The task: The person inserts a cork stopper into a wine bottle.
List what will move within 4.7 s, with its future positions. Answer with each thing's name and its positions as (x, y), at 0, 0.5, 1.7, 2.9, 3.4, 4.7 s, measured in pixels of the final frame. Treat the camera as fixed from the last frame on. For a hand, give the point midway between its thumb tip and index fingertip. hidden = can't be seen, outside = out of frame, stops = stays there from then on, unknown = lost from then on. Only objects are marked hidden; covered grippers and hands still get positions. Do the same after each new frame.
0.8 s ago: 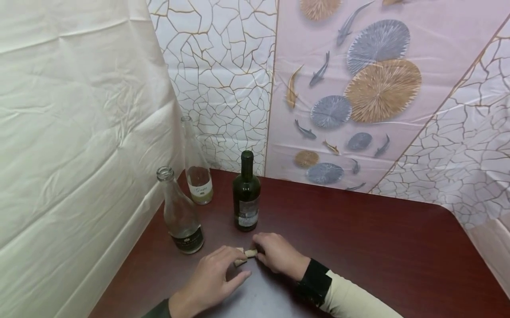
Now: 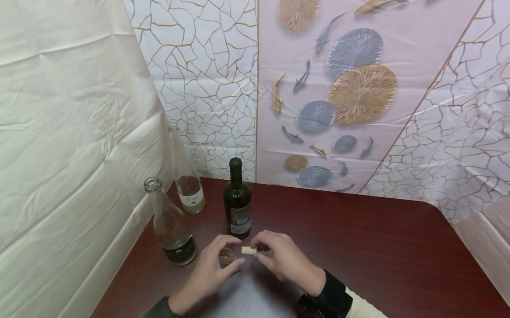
dark green wine bottle: (237, 204) (237, 204) (237, 204) (237, 204) (240, 201) (256, 214)
cork stopper: (249, 251) (249, 251) (248, 245) (258, 244) (263, 248) (271, 243)
left hand: (248, 251) (252, 249) (251, 247) (241, 212) (238, 181) (263, 189)
right hand: (257, 251) (258, 252) (259, 237) (270, 238) (273, 240) (280, 234)

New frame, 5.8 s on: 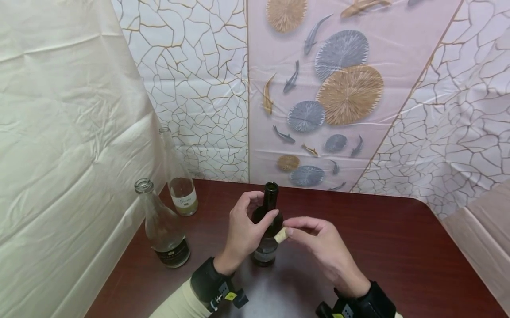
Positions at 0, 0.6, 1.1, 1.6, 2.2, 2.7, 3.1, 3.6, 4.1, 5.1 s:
cork stopper: (281, 235) (283, 200) (280, 183) (267, 182) stops
right hand: (290, 224) (289, 192) (285, 175) (271, 173) (268, 179) (268, 179) (268, 175) (271, 180) stops

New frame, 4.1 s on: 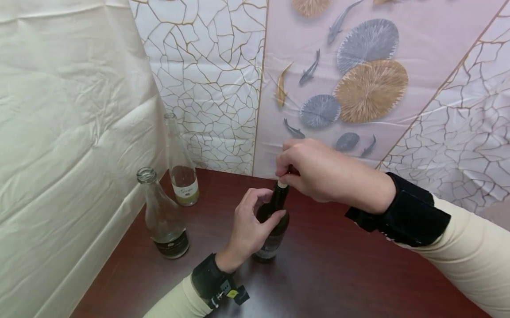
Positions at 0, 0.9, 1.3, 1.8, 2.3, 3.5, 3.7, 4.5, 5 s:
dark green wine bottle: (273, 223) (274, 224) (274, 223) (289, 218) (310, 217) (316, 223) stops
cork stopper: (283, 183) (284, 180) (287, 180) (309, 180) (334, 182) (340, 180) stops
left hand: (284, 203) (284, 203) (284, 206) (302, 208) (325, 208) (286, 241) (269, 252) (243, 264) (238, 265)
right hand: (287, 180) (285, 180) (298, 204) (297, 233) (306, 239) (305, 241) (302, 247) (298, 254) (294, 255)

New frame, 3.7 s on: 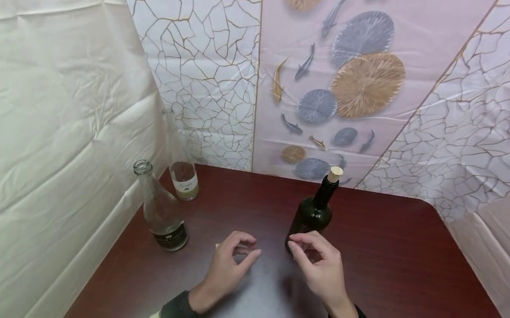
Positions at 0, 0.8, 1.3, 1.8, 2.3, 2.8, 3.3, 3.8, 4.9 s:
cork stopper: (225, 255) (225, 255) (225, 255) (225, 255) (223, 255) (223, 256) (227, 251) (239, 250) (239, 246)
left hand: (264, 246) (238, 257) (234, 258) (219, 261) (215, 261) (215, 261) (220, 258) (238, 242) (240, 244)
right hand: (295, 240) (292, 248) (288, 248) (255, 249) (229, 251) (230, 253) (235, 250) (246, 248) (250, 234)

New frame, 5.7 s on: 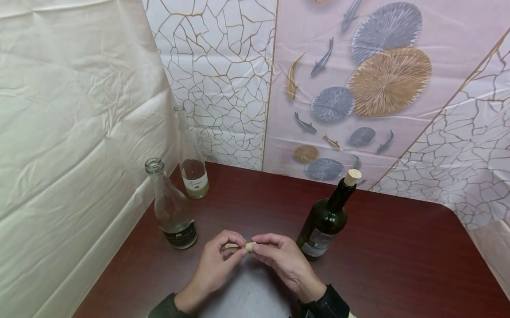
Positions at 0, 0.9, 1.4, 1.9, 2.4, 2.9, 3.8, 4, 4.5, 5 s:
clear glass bottle with dark label: (173, 208) (173, 208) (174, 210) (175, 210) (180, 208) (193, 207) (209, 206) (213, 206) (224, 206) (234, 206)
cork stopper: (251, 246) (252, 247) (255, 250) (255, 251) (256, 252) (259, 252) (263, 250) (262, 250) (265, 248) (270, 245)
left hand: (251, 247) (170, 200) (167, 184) (169, 185) (177, 183) (192, 181) (211, 182) (216, 182) (228, 183) (240, 184)
right hand: (257, 241) (261, 242) (264, 246) (264, 246) (265, 247) (268, 247) (271, 245) (271, 245) (274, 243) (279, 241)

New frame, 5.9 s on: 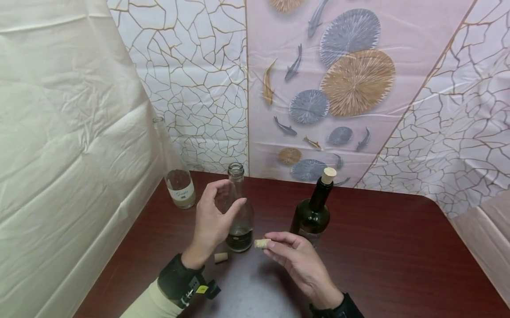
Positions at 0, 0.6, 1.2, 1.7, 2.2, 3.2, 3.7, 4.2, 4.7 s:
clear glass bottle with dark label: (238, 213) (248, 214) (254, 216) (253, 216) (252, 216) stops
cork stopper: (261, 243) (264, 241) (267, 240) (267, 239) (270, 227) (265, 192) (262, 175) (252, 163) (249, 168)
left hand: (243, 191) (254, 192) (260, 194) stops
right hand: (271, 238) (275, 236) (277, 234) (277, 233) (278, 221) (271, 187) (265, 169) (254, 158) (250, 163)

